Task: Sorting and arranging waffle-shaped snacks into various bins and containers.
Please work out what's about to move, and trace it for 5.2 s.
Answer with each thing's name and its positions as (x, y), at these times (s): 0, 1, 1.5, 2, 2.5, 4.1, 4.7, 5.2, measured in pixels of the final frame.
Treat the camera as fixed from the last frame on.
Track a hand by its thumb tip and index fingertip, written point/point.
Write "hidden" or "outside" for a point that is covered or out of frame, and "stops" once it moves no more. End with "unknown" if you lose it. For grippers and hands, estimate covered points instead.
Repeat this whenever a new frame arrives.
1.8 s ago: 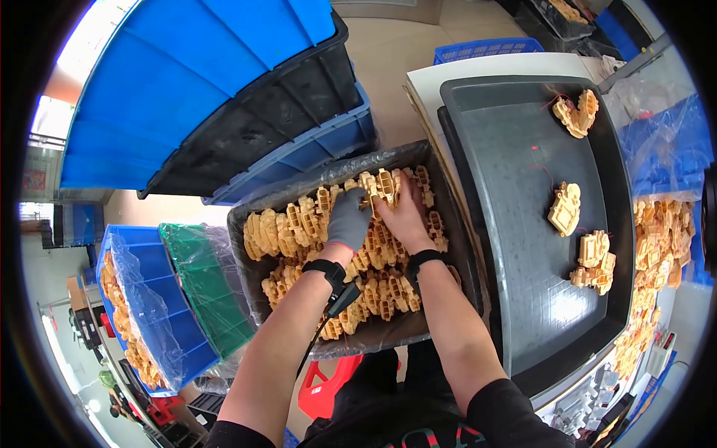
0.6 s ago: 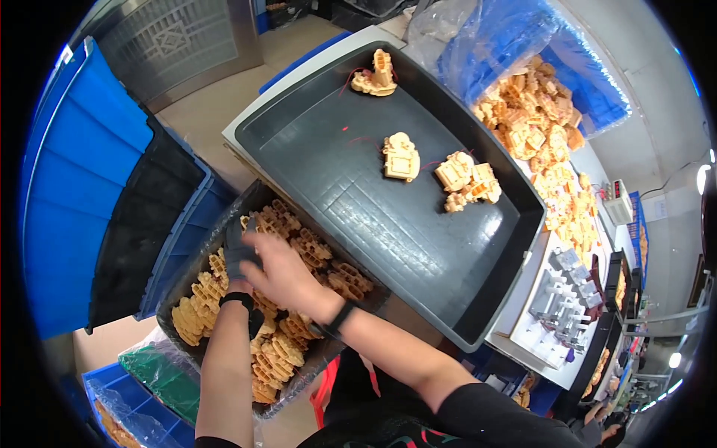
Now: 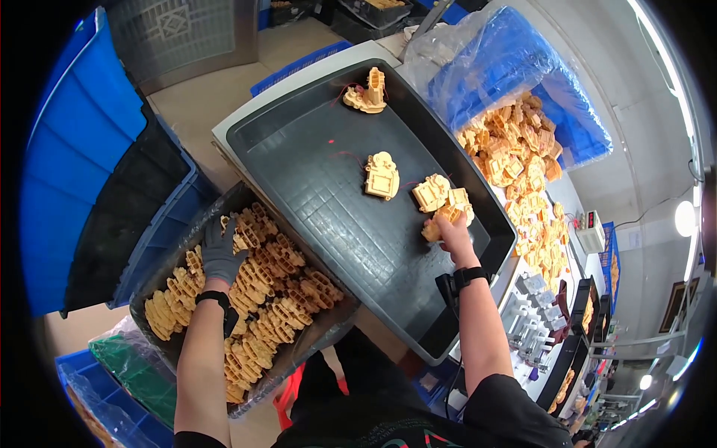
pair of tan waffle-shaped pieces: (445, 199) (426, 167) (420, 167) (397, 164) (397, 152) (255, 213) (260, 206) (256, 214)
left hand: (243, 251)/(229, 218) (247, 253)/(232, 218) (247, 251)/(233, 218) (248, 252)/(233, 217) (250, 251)/(234, 216) (264, 235)/(243, 213) (260, 230)/(243, 213) (255, 232)/(245, 217)
right hand: (437, 211)/(453, 207) (441, 156)/(432, 156) (430, 161)/(429, 166) (401, 161)/(407, 160) (396, 164)/(407, 148) (259, 225)/(252, 190) (264, 219)/(259, 189) (267, 222)/(247, 198)

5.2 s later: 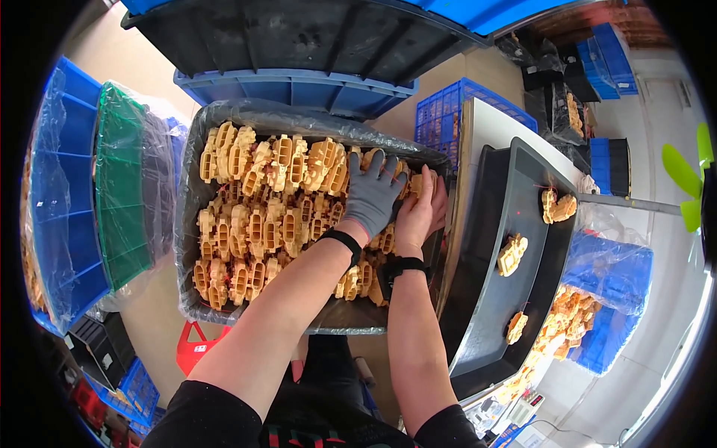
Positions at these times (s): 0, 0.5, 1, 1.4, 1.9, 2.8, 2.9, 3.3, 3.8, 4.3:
pair of tan waffle-shaped pieces: (416, 185) (410, 180) (401, 179) (397, 178) hidden hidden hidden hidden hidden hidden
left hand: (397, 194)/(399, 173) (391, 189)/(397, 169) (378, 198)/(395, 165) (375, 189)/(389, 157) (308, 196)/(308, 154) (295, 181)/(299, 144) (296, 180)/(301, 143) (291, 184)/(298, 143) (240, 288)/(228, 248) (275, 337)/(272, 310)
right hand: (414, 199)/(429, 169) (408, 188)/(419, 162) (408, 181)/(422, 162) (404, 179)/(417, 163) (378, 166)/(392, 148) (360, 181)/(365, 162) (364, 168)/(369, 149) (379, 167)/(393, 149) (401, 167)/(413, 153) (503, 260)/(529, 244)

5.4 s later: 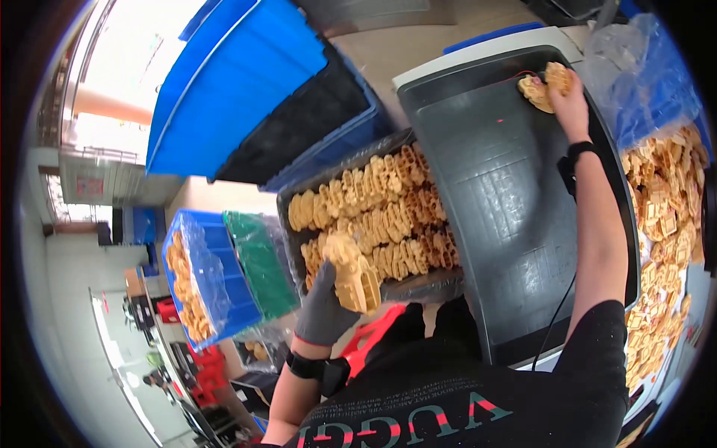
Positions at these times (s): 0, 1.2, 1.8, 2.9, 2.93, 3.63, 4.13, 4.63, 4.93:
tan waffle-shaped piece: (353, 274) (309, 310) (348, 312) (312, 323) (310, 324) (325, 319) (358, 309) (389, 248) (378, 234)
tan waffle-shaped piece: (557, 78) (329, 315) (362, 299) (318, 316) (316, 317) (335, 309) (369, 302) (401, 241) (386, 225)
tan waffle-shaped piece: (599, 239) (599, 239) (602, 229) (320, 347) (322, 347) (344, 291) (375, 298) (409, 237) (394, 219)
left hand: (338, 269)/(349, 251) (293, 291)/(326, 282) (321, 301)/(351, 290) (287, 307)/(326, 294) (285, 310)/(326, 295) (304, 303)/(334, 291) (341, 294)/(363, 289) (378, 240)/(369, 226) (368, 240)/(367, 226)
right hand: (553, 83)/(569, 70) (530, 233)/(534, 209) (591, 238)/(606, 220) (339, 341)/(322, 335) (339, 340)/(322, 335) (348, 311)/(361, 292) (362, 305)/(374, 287) (403, 242)/(407, 235) (381, 230)/(397, 216)

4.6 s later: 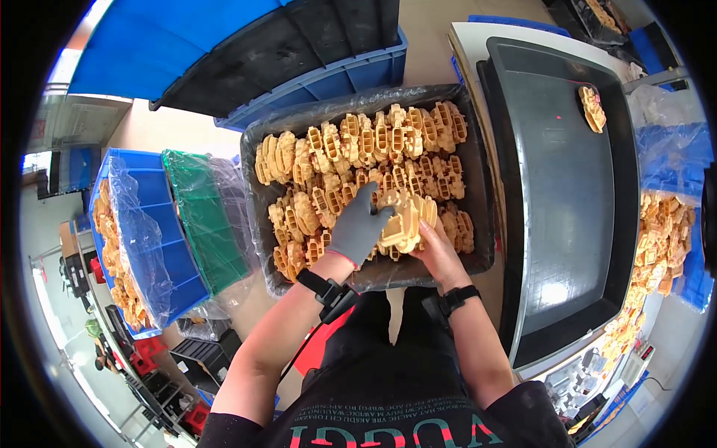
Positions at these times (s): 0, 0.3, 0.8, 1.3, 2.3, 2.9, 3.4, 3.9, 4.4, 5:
large dark gray tray: (563, 196) (563, 196) (563, 196) (563, 196) (563, 196) (584, 209) (558, 213) (542, 233) (552, 229) (551, 243)
tan waffle-shaped piece: (397, 222) (378, 200) (373, 203) (370, 191) hidden hidden hidden hidden hidden hidden
tan waffle-shaped piece: (416, 216) (392, 191) (386, 193) hidden hidden hidden hidden hidden hidden hidden
tan waffle-shaped piece: (429, 214) (405, 186) (398, 188) hidden hidden hidden hidden hidden hidden hidden
tan waffle-shaped piece with red wire: (592, 109) (592, 109) (592, 109) (592, 109) (592, 109) (583, 100) (583, 181) (553, 204) (555, 203) (563, 214)
left hand: (389, 211)/(372, 190) (367, 207)/(362, 187) (368, 224)/(364, 185) (357, 206)/(356, 176) (346, 275)/(327, 242) (505, 214)/(479, 179) (477, 179)/(479, 180) (447, 137)/(441, 142) (463, 184)/(453, 181) (470, 212)/(464, 203)
right hand: (421, 219)/(416, 208) (392, 198)/(404, 181) (383, 203)/(404, 181) (380, 182)/(402, 174) (533, 249)/(523, 219) (572, 116)/(585, 102) (555, 185)/(579, 172) (503, 325)/(528, 329) (503, 303)/(514, 293) (510, 330)/(518, 317)

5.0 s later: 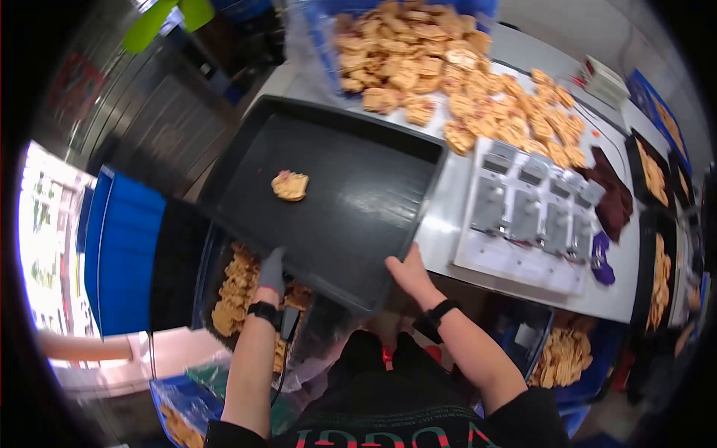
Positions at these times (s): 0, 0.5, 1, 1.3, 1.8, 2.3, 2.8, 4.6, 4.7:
large dark gray tray: (325, 196) (320, 201) (291, 267) (305, 315) (342, 323) outside outside outside outside
tan waffle-shaped piece with red wire: (289, 186) (285, 190) (255, 256) (261, 310) (334, 380) outside outside outside outside
left hand: (282, 247)/(288, 246) (280, 258)/(288, 257) (249, 350)/(257, 346) (240, 378)/(245, 374) (271, 410)/(272, 385) (295, 446)/(306, 428) outside/(362, 432) outside outside
right hand: (390, 257)/(398, 241) (392, 247)/(399, 239) (375, 372)/(370, 364) (357, 419)/(353, 413) (386, 446)/(381, 439) outside outside unknown

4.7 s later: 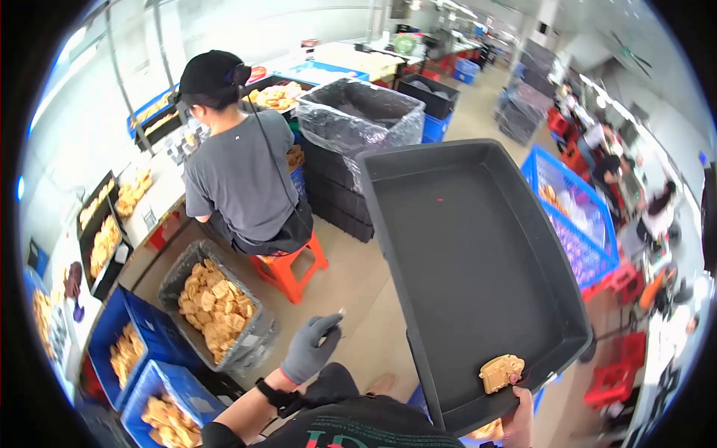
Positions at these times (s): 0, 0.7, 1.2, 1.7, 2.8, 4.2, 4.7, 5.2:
large dark gray tray: (476, 274) (472, 150) (462, 117) (394, 110) (378, 120) stops
tan waffle-shaped piece with red wire: (501, 373) (506, 216) (506, 161) (439, 111) (416, 101) stops
left hand: (336, 334)/(339, 319) (358, 212)/(356, 203) (401, 137)/(394, 128) (379, 106)/(361, 107) (457, 235)/(452, 242) (456, 196)/(452, 198) (448, 191)/(443, 194) (448, 179)/(443, 183)
right hand: (515, 391)/(509, 378) (521, 212)/(511, 210) (517, 152)/(510, 153) (446, 107)/(439, 114) (469, 136)/(472, 140) (421, 108)/(421, 112) (417, 137)/(413, 140) (397, 140)/(388, 138)

